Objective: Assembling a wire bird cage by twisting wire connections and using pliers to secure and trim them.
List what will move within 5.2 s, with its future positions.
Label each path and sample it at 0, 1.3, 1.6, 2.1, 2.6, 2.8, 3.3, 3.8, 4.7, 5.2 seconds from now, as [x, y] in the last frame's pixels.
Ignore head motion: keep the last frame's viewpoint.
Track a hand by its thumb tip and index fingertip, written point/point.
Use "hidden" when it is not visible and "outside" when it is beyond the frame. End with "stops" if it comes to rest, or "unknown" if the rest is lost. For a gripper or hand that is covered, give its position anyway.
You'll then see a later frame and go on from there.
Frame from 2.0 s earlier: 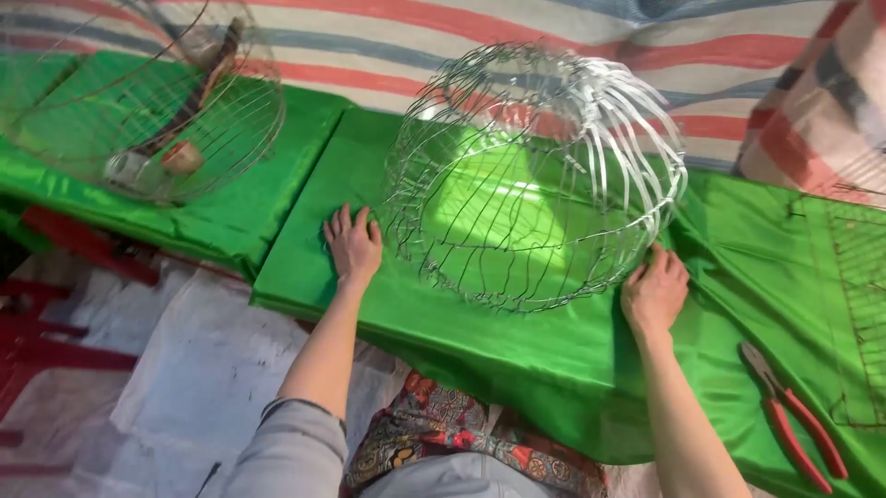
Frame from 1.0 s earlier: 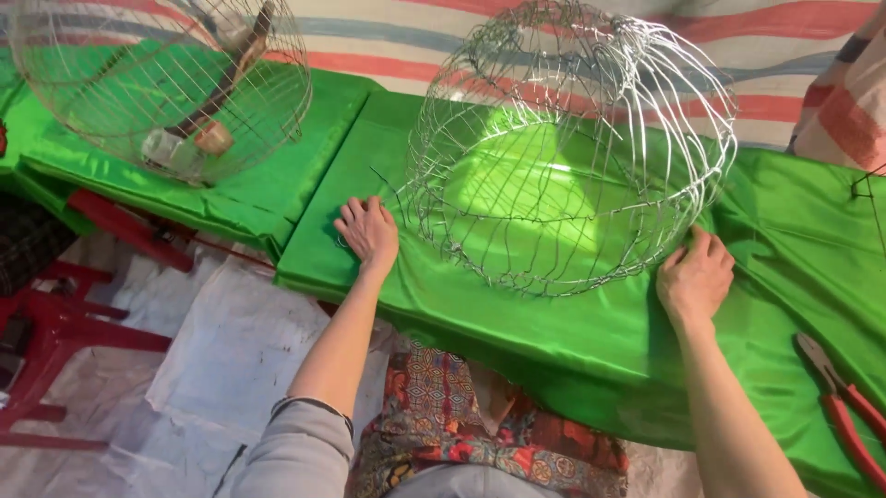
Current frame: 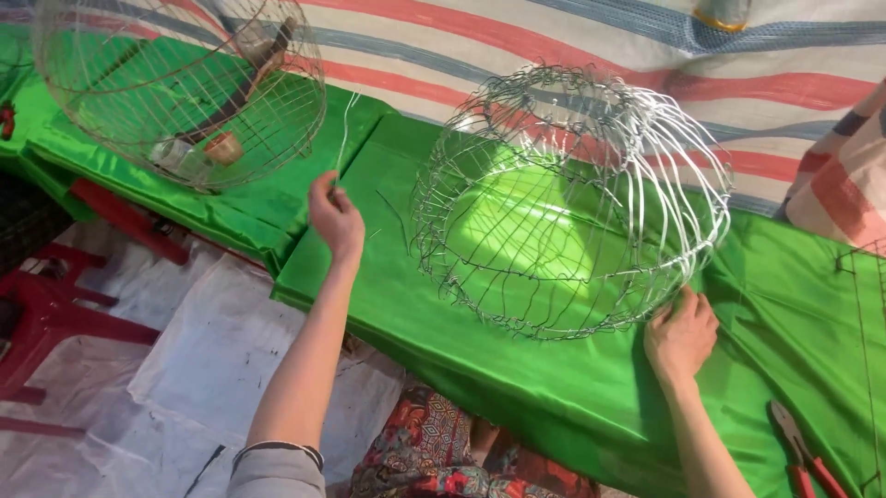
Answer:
silver wire dome cage frame: [570, 202] [510, 168] [514, 167] [527, 175] [526, 176] [522, 175] [522, 175] [529, 176] stops
long hooked silver wire piece: [342, 145] [382, 221] stops
left hand: [337, 192]/[335, 173] [413, 210]/[429, 211] [414, 209]/[421, 217] [422, 212]/[429, 218] [419, 206]/[425, 216] [419, 207]/[423, 217] [422, 215]/[427, 221] [420, 210]/[422, 218] [424, 215]/[424, 221] [427, 216]/[425, 221]
right hand: [677, 303]/[685, 288] [443, 221]/[432, 194] [451, 225]/[437, 197] [486, 223]/[453, 221] [485, 225]/[457, 225] [470, 218]/[450, 218] [498, 225]/[478, 185] [501, 219]/[446, 194] [474, 225]/[476, 218] [475, 220]/[481, 217]

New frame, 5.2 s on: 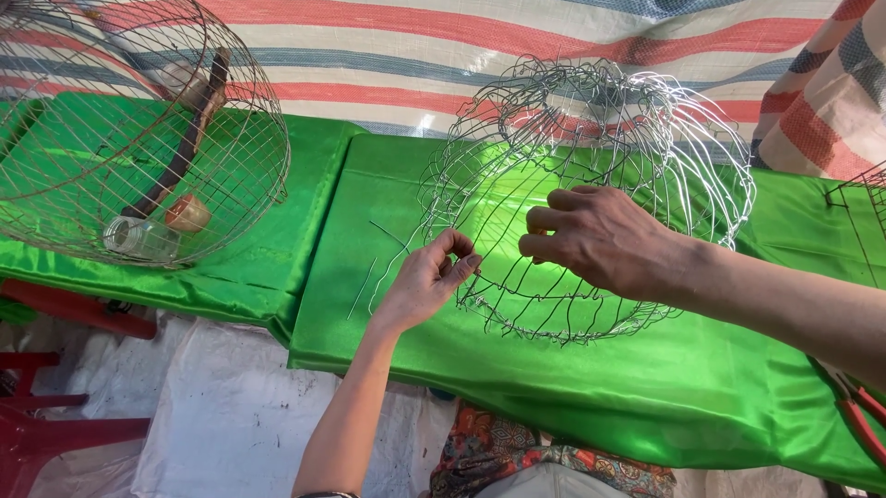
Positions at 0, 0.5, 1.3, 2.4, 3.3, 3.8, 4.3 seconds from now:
silver wire dome cage frame: [588, 199] [591, 203] [582, 199] [594, 204] [602, 204] [611, 203] [612, 206]
left hand: [478, 260]/[472, 264] [479, 259]/[475, 260] [472, 253]/[475, 261] [472, 258]/[480, 254] [452, 236]/[458, 231] [605, 306]/[602, 296] [613, 296]/[601, 300]
right hand: [540, 258]/[547, 253] [602, 233]/[566, 202] [557, 255]/[549, 238] [620, 245]/[598, 218] [728, 208]/[723, 194] [680, 261]/[634, 244] [676, 267]/[632, 248]

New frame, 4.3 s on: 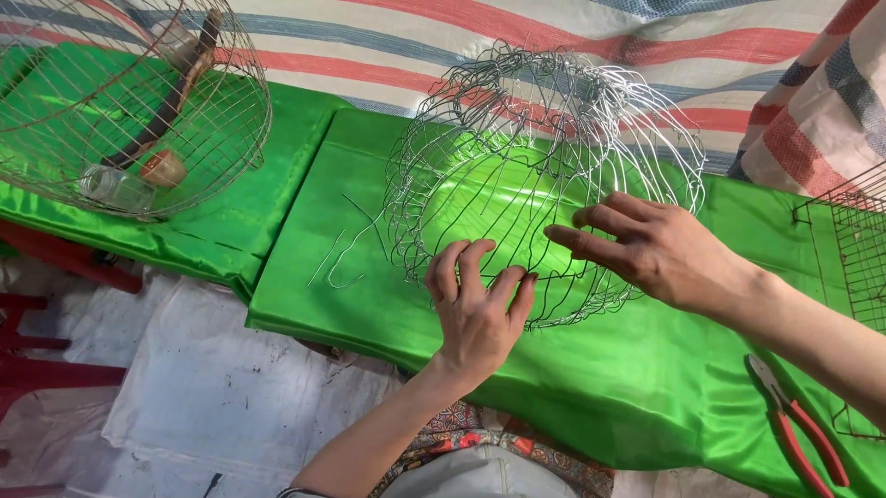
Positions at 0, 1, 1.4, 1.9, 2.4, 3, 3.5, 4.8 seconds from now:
left hand: [530, 271]/[518, 275] [502, 279]/[514, 266] [516, 279]/[513, 269] [510, 278]/[510, 273] [522, 286]/[515, 264] [544, 326]/[535, 277] [532, 275]/[558, 273] [544, 265]/[553, 282]
right hand: [593, 248]/[551, 226] [573, 271]/[547, 226] [568, 279]/[535, 233] [572, 294]/[536, 234] [564, 263]/[532, 231] [565, 252]/[536, 229] [556, 255]/[560, 245] [569, 251]/[557, 242]

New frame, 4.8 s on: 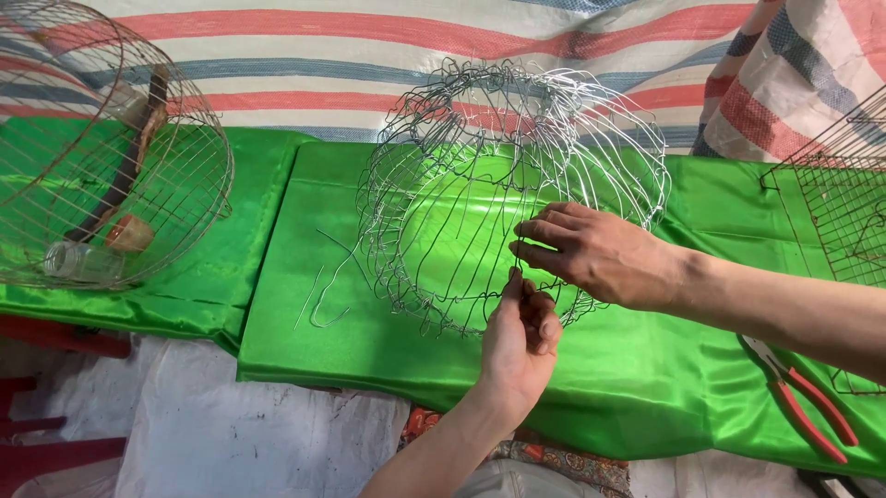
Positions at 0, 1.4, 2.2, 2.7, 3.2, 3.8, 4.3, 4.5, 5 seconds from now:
silver wire dome cage frame: [511, 195] [507, 203] [513, 203] [515, 204] [516, 200] [510, 203] [507, 214] [512, 216] [519, 209]
left hand: [518, 276]/[529, 292] [516, 275]/[533, 284] [523, 276]/[531, 300] [520, 280]/[533, 303] [522, 277]/[533, 303] [522, 275]/[545, 276] [529, 307]/[533, 279] [516, 296]/[532, 275] [524, 294]/[536, 271]
right hand: [536, 264]/[523, 255] [589, 260]/[580, 225] [531, 233]/[530, 246] [549, 225]/[538, 256] [548, 226]/[543, 255] [564, 202]/[531, 230] [645, 254]/[599, 227] [661, 267]/[623, 251] [626, 252]/[603, 247]

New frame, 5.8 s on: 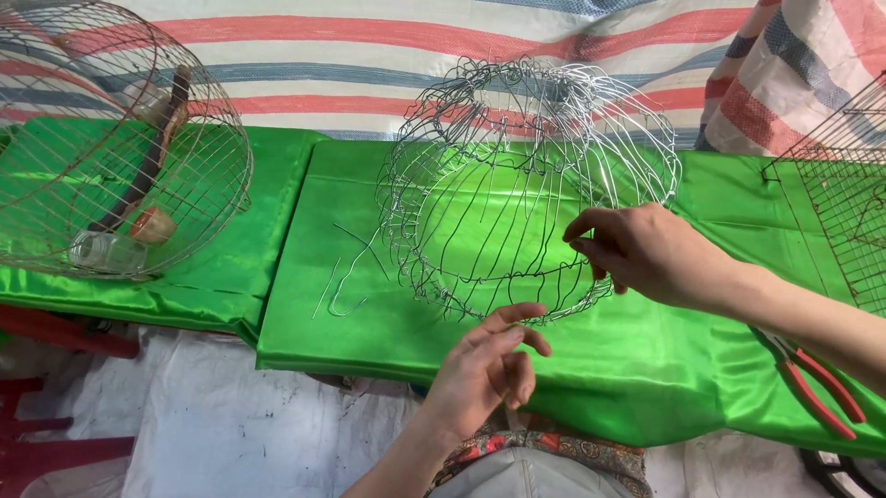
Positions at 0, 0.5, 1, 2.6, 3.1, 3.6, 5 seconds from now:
silver wire dome cage frame: [527, 190] [527, 187] [526, 184] [527, 187] [549, 178] [547, 190] [570, 191]
left hand: [521, 331]/[543, 317] [545, 326]/[524, 275] [479, 318]/[498, 300] [401, 275]/[414, 266] [473, 294]/[477, 284] [485, 316]/[477, 309] [529, 331]/[532, 321]
right hand: [578, 248]/[568, 243] [593, 260]/[549, 236] [653, 165]/[637, 157] [530, 74]/[542, 95] unknown

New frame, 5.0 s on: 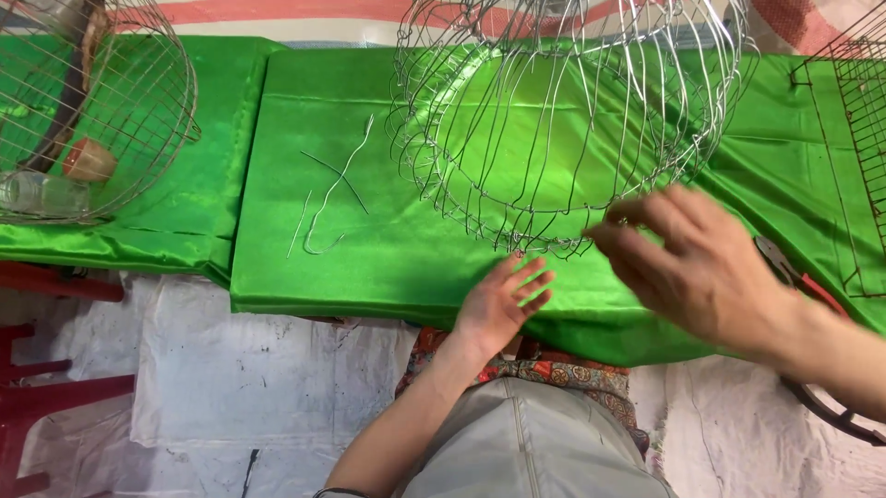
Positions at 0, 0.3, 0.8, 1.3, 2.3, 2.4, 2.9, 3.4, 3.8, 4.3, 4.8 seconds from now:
silver wire dome cage frame: [568, 97] [564, 96] [572, 56] [585, 32] [566, 50] [566, 58] [565, 91] stops
left hand: [517, 262]/[521, 251] [484, 238]/[492, 229] [503, 189]/[512, 179] [520, 173]/[530, 163] [502, 201]/[513, 192] [500, 213]/[509, 205] [499, 237]/[507, 232] [501, 239]/[507, 234] stops
right hand: [605, 254]/[589, 235] [540, 291]/[531, 254] [541, 223]/[536, 210] [572, 198]/[572, 201] [561, 227]/[552, 211] [557, 238]/[547, 227] [536, 257]/[545, 249] [534, 258]/[523, 243] [540, 259]/[537, 248] [548, 260]/[546, 250] [552, 259]/[548, 251]

